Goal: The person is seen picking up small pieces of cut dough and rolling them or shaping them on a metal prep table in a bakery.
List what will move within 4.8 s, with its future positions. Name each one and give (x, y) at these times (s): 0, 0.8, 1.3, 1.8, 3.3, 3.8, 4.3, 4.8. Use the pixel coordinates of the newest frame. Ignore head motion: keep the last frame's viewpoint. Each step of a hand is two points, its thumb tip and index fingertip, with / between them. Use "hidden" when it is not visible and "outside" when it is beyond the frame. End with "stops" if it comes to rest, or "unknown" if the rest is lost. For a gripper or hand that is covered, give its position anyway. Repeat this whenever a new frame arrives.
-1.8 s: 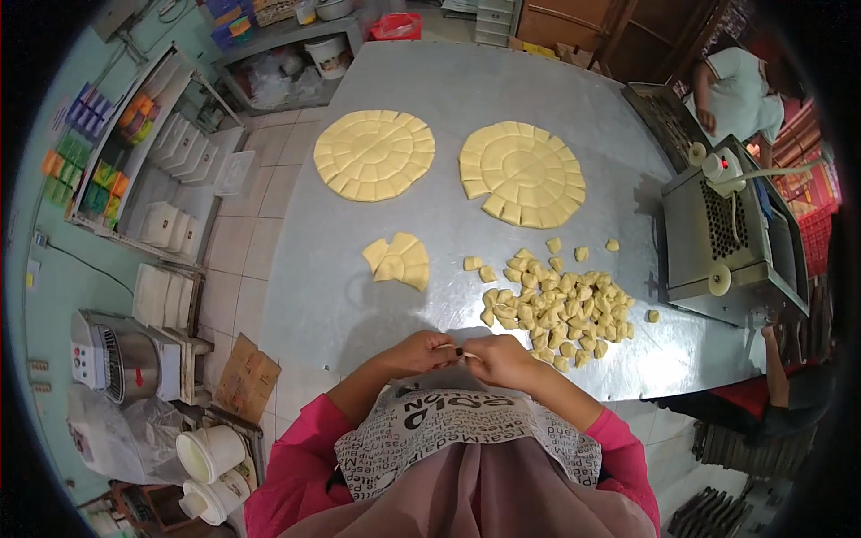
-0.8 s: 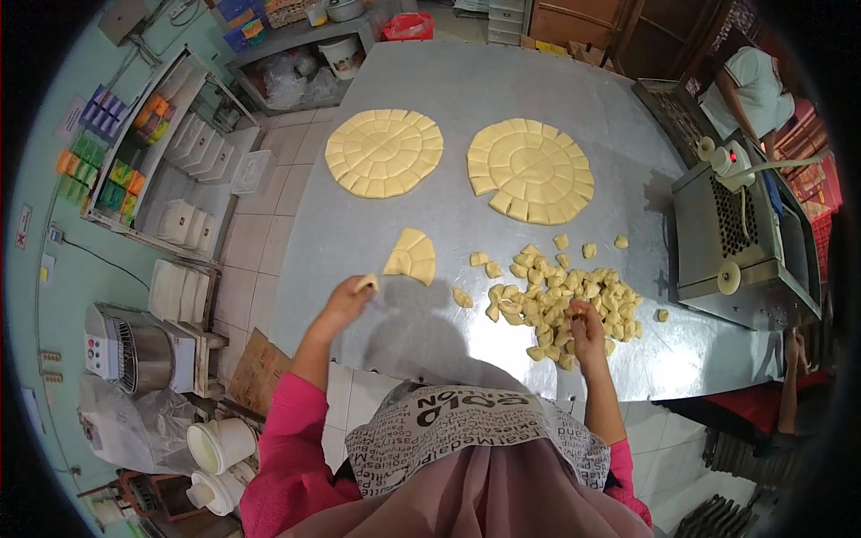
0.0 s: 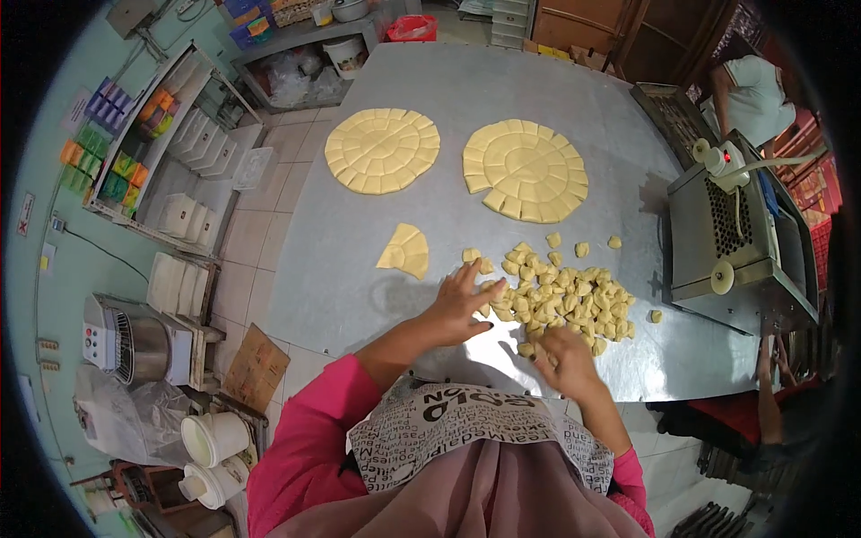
scored dough wedge: (405, 252) (378, 286) (442, 328) (405, 313) (460, 333) stops
left hand: (491, 311)/(498, 285) (362, 301)/(364, 284) (432, 339)/(436, 326) (410, 324)/(414, 315) (442, 334)/(438, 311) (386, 315)/(386, 313) (555, 374)/(553, 376) (485, 324)/(484, 297)
right hand: (539, 356)/(539, 343) (500, 355)/(490, 340) (453, 315)/(445, 304) (458, 352)/(452, 318) (551, 364)/(544, 351) (472, 359)/(460, 333) (566, 386)/(564, 374) (631, 358)/(640, 333)

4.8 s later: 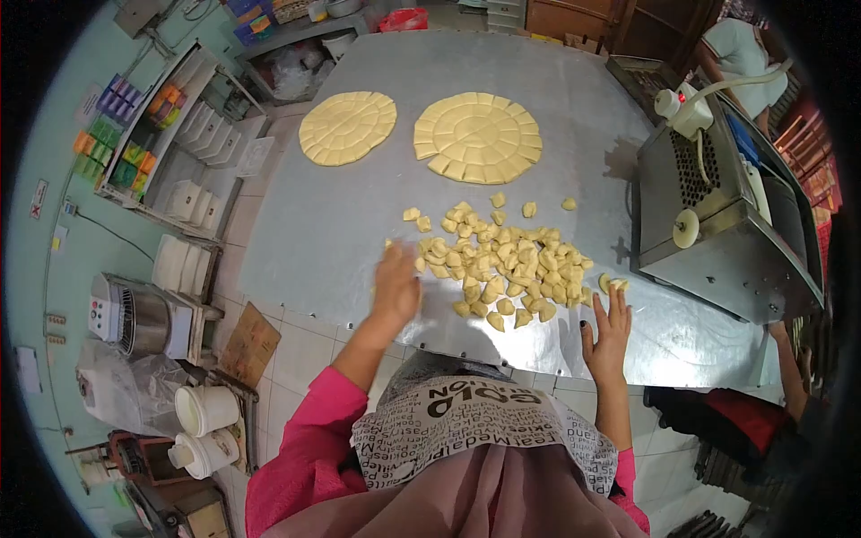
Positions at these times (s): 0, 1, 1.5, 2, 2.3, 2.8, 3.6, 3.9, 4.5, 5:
scored dough wedge: (401, 291) (401, 291) (401, 291) (448, 307) hidden hidden hidden hidden hidden hidden
small dough piece: hidden hidden hidden hidden hidden (443, 159) (422, 193) (439, 249) hidden hidden
left hand: (423, 281)/(420, 252) (456, 341)/(456, 345) (470, 294)/(485, 263) (444, 316)/(449, 304) (460, 331)/(464, 330) (528, 273)/(547, 242) (431, 221)/(437, 208) (448, 278)/(452, 279) (561, 242)/(566, 215) (445, 180)/(432, 171)
right hand: (586, 326)/(595, 298) (471, 354)/(469, 338) (579, 328)/(584, 299) (479, 330)/(465, 301) (470, 338)/(469, 318) (615, 304)/(616, 292) (490, 277)/(485, 245) (447, 283)/(451, 266) (609, 309)/(609, 286) (584, 307)/(574, 284)

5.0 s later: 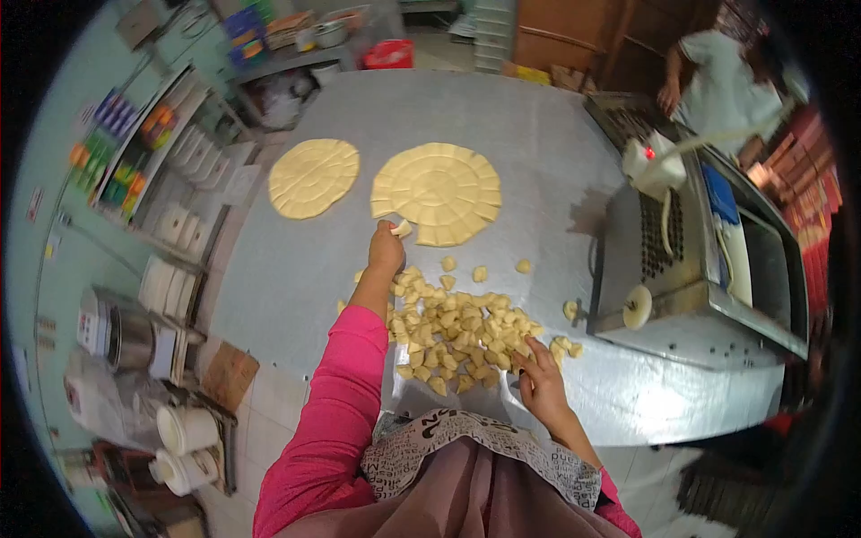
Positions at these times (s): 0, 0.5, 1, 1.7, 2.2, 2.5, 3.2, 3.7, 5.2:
small dough piece: (401, 229) (353, 422) (335, 445) hidden hidden hidden hidden hidden hidden
small dough piece: hidden hidden hidden hidden (426, 284) (470, 355) hidden hidden hidden
left hand: (400, 238)/(389, 227) (384, 406)/(386, 399) (364, 426)/(369, 426) (434, 248)/(415, 246) (427, 299)/(433, 283) (470, 362)/(473, 362) (451, 245)/(431, 244) (465, 321)/(475, 308) (444, 314)/(448, 302)
right hand: (527, 376)/(515, 354) (396, 411)/(362, 393) (372, 426)/(350, 419) (554, 380)/(550, 350) (502, 368)/(494, 339) (478, 378)/(477, 353) (554, 375)/(562, 346) (501, 363)/(495, 329) (497, 359)/(493, 325)

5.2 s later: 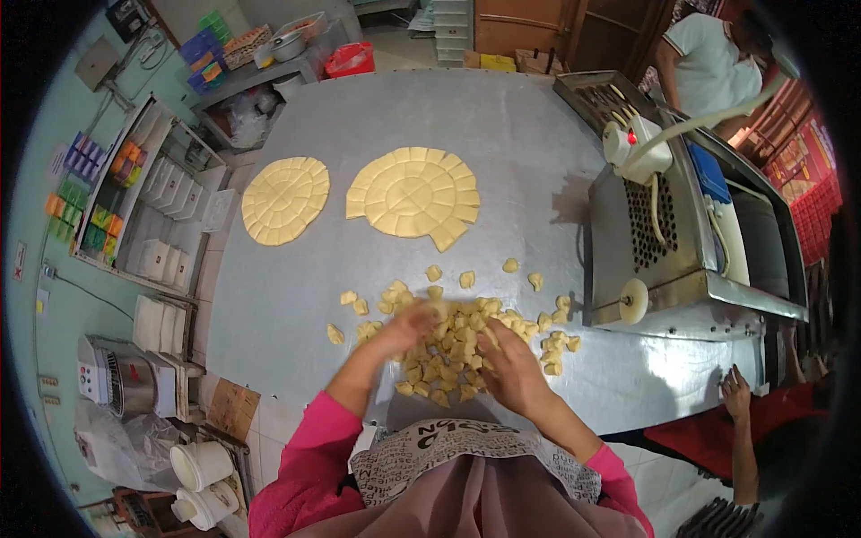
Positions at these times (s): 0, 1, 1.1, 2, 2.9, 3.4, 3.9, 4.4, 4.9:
small dough piece: hidden hidden hidden (336, 212) (332, 291) (337, 356) hidden hidden hidden
small dough piece: hidden hidden hidden hidden (340, 197) (340, 197) (348, 196) (328, 291) hidden
left hand: (432, 323)/(434, 310) (439, 233)/(428, 232) (407, 234)/(406, 230) (434, 354)/(447, 341) (341, 303)/(348, 296) (357, 362)/(363, 366) (362, 199)/(352, 192) (342, 306)/(350, 303) (343, 310)/(349, 302)
right hand: (493, 364)/(484, 331) (511, 393)/(506, 367) (484, 396)/(475, 371) (475, 395)/(479, 393) (386, 363)/(375, 333) (366, 378)/(369, 368) (429, 366)/(431, 337) (352, 337)/(342, 310) (388, 377)/(389, 360)

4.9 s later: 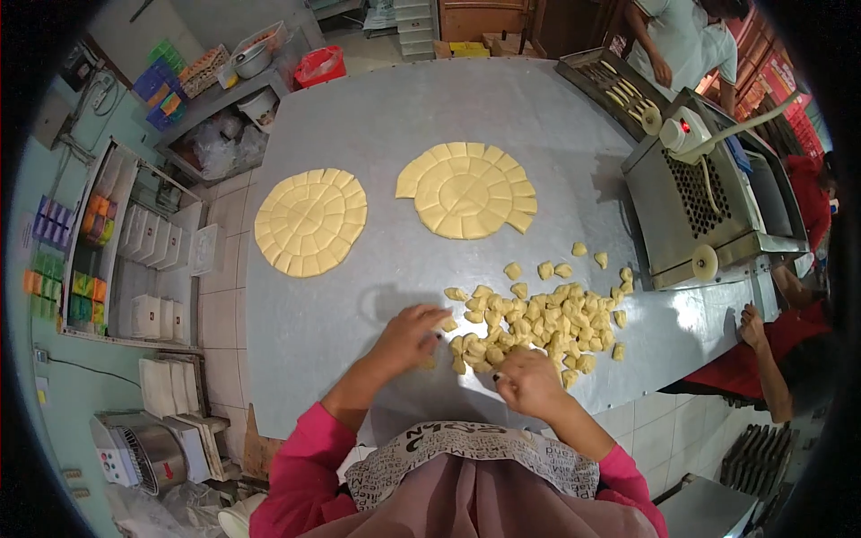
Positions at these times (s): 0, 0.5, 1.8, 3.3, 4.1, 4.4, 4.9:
left hand: (440, 328)/(442, 318) (409, 195)/(398, 190) (464, 300)/(475, 274) (486, 312)/(490, 301) (517, 312)/(526, 299) (498, 386)/(500, 379) (544, 371)/(547, 361)
right hand: (505, 385)/(501, 368) (530, 361)/(526, 337) (541, 368)/(546, 351) (549, 357)/(547, 335) (536, 348)/(545, 316) (505, 399)/(503, 371) (576, 427)/(579, 427)

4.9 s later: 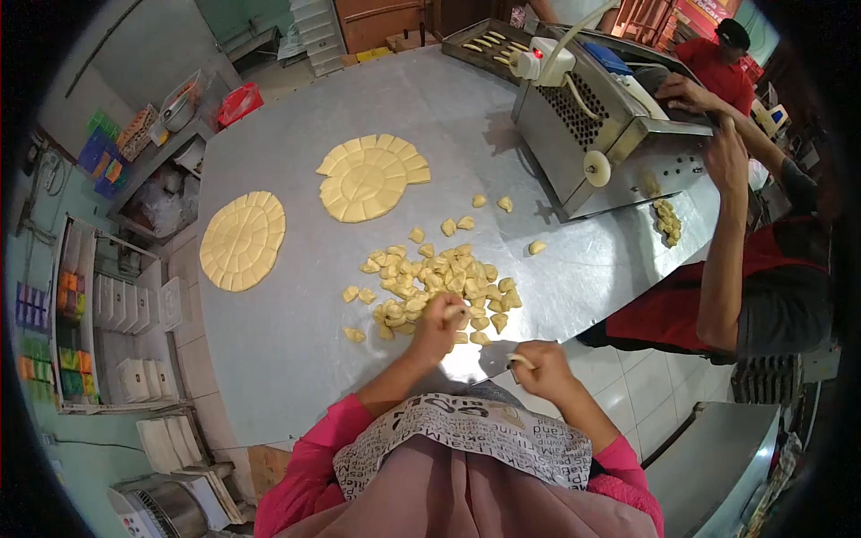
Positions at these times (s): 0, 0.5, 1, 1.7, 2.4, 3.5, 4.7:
handful of dough pieces: hidden hidden (432, 296) (594, 254) (604, 252) stops
handful of dough pieces: hidden hidden hidden hidden (421, 282) (421, 282) (512, 278)
left hand: (463, 318)/(463, 308) (471, 285)/(478, 261) (431, 326)/(405, 289) (577, 263)/(587, 227) (374, 287)/(374, 267) (437, 354)/(440, 355) (500, 276)/(495, 256)
right hand: (510, 365)/(515, 364) (541, 283)/(535, 256) (442, 280)/(449, 254) (609, 235)/(595, 227) (465, 239)/(461, 234) (443, 362)/(433, 341) (525, 259)/(515, 254)

